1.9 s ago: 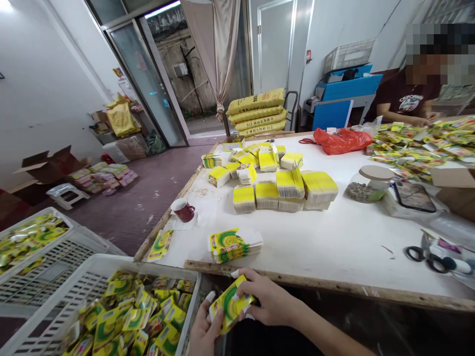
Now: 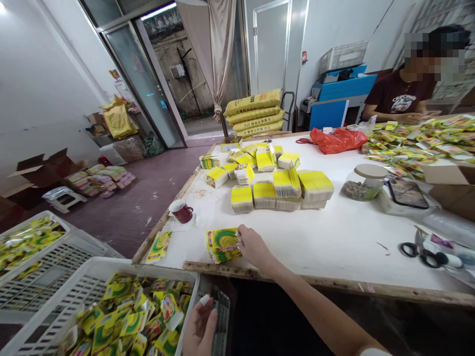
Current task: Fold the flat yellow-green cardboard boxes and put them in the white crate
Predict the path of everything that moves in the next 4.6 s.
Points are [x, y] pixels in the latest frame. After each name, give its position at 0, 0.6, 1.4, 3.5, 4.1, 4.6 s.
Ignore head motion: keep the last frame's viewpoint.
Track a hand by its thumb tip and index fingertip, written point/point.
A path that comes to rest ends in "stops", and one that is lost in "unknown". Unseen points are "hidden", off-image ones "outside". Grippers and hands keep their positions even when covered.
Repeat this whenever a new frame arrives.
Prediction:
yellow-green cardboard box: [224, 239] [197, 316] [210, 302] [234, 311] [235, 307] [247, 317]
left hand: [214, 309]/[207, 299] [188, 309]/[197, 288] [198, 300]/[210, 291] [246, 310]/[226, 299] [245, 305]/[229, 294] [255, 324]/[242, 298]
right hand: [240, 245]/[236, 238] [224, 333]/[228, 316] [230, 325]/[224, 307] [249, 299]/[230, 299] [245, 302]/[226, 292] [243, 320]/[228, 299]

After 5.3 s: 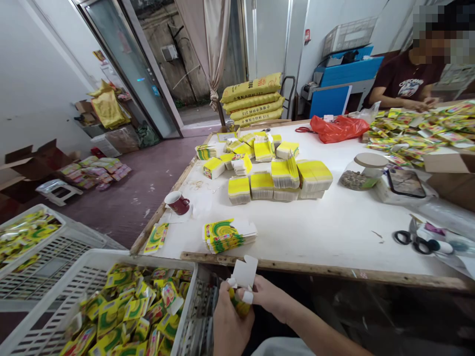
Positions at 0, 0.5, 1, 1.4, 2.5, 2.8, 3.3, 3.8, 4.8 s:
yellow-green cardboard box: [241, 295] [241, 295] [244, 293] [247, 294] [243, 295] [248, 298] [256, 296] [255, 292] [244, 300]
left hand: [242, 301]/[229, 281] [241, 298]/[226, 282] [242, 295]/[235, 283] [238, 303]/[240, 285] [249, 300]/[233, 283] [258, 299]/[242, 284] [265, 302]/[249, 284] [267, 306]/[251, 279] [252, 312]/[245, 285]
right hand: [235, 294]/[228, 286] [242, 294]/[229, 283] [246, 290]/[254, 285] [257, 293]/[251, 289] [256, 288]/[257, 289] [257, 287]/[240, 283] [254, 282]/[240, 278] [255, 303]/[240, 274] [260, 300]/[246, 300]

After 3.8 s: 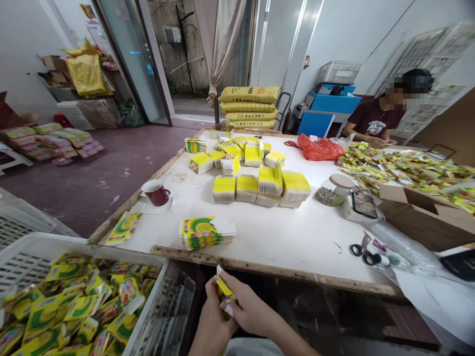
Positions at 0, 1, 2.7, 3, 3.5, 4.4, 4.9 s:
yellow-green cardboard box: [226, 294] [213, 301] hidden hidden hidden hidden hidden
yellow-green cardboard box: [203, 225] [203, 225] [203, 225] [203, 225] [201, 228] [198, 226] [154, 313]
left hand: [235, 308]/[223, 280] [219, 313]/[216, 286] [164, 296]/[153, 292] [171, 289]/[164, 281] [175, 295]/[170, 288] [181, 295]/[176, 280] [141, 305]/[164, 293]
right hand: [224, 304]/[213, 274] [229, 302]/[215, 301] [208, 235]/[201, 224] [206, 240]/[199, 236] [210, 238]/[206, 229] [210, 243]/[209, 229] [171, 348]/[183, 304]

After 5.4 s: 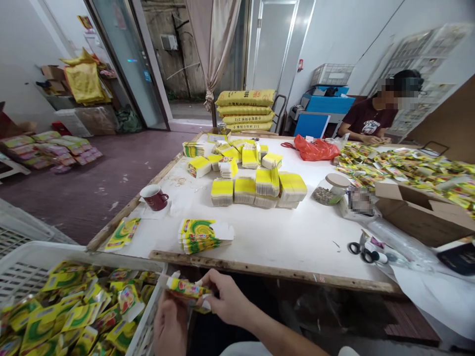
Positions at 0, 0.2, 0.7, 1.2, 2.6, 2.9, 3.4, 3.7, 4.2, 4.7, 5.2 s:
yellow-green cardboard box: [189, 291] [187, 293] [208, 304] [203, 294] [220, 303] [219, 308] [215, 298] [212, 303] [211, 304] [206, 296] [209, 298]
left hand: [170, 298]/[178, 282] [184, 294]/[180, 289] [217, 323]/[211, 289] [216, 300]/[199, 282] [224, 312]/[211, 290] [223, 315]/[213, 291] [216, 308]/[210, 287] [217, 315]/[211, 291] [215, 319]/[208, 292] [197, 296]/[191, 290] [204, 299]/[200, 290]
right hand: [201, 306]/[200, 295] [207, 295]/[205, 296] [210, 302]/[207, 309] [214, 292]/[217, 280] [222, 277]/[203, 294] [213, 295]/[203, 284] [225, 296]/[216, 262] [228, 305]/[215, 301] [223, 316]/[212, 305] [219, 307]/[213, 292] [224, 307]/[215, 284]

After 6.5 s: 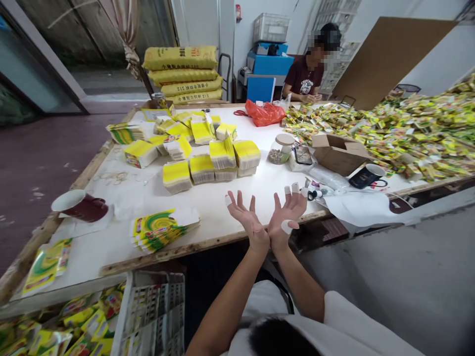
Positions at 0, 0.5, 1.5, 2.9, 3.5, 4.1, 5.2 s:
left hand: [255, 231]/[227, 197] [271, 227]/[242, 191] [233, 205]/[238, 193] [263, 203]/[238, 194] [265, 213]/[237, 194] [259, 210]/[248, 203] [184, 282]/[187, 276]
right hand: [297, 214]/[306, 188] [309, 224]/[315, 191] [301, 218]/[300, 191] [272, 219]/[285, 193] [286, 215]/[305, 191] unknown

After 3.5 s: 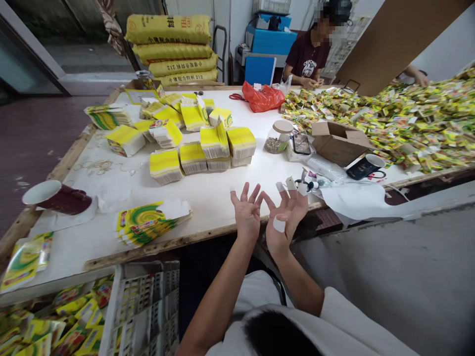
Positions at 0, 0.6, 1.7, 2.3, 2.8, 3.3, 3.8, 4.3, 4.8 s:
yellow-green cardboard box: [148, 216] [148, 216] [146, 218] [147, 209] [212, 215] [210, 222] [210, 222] [210, 221] [206, 212]
left hand: [258, 206]/[230, 186] [251, 204]/[241, 195] [174, 276]/[178, 268] [190, 281]/[186, 279] [191, 287]/[185, 286] [195, 269]/[195, 271] [214, 257]/[213, 260] [225, 248]/[221, 250] [220, 237]/[217, 235]

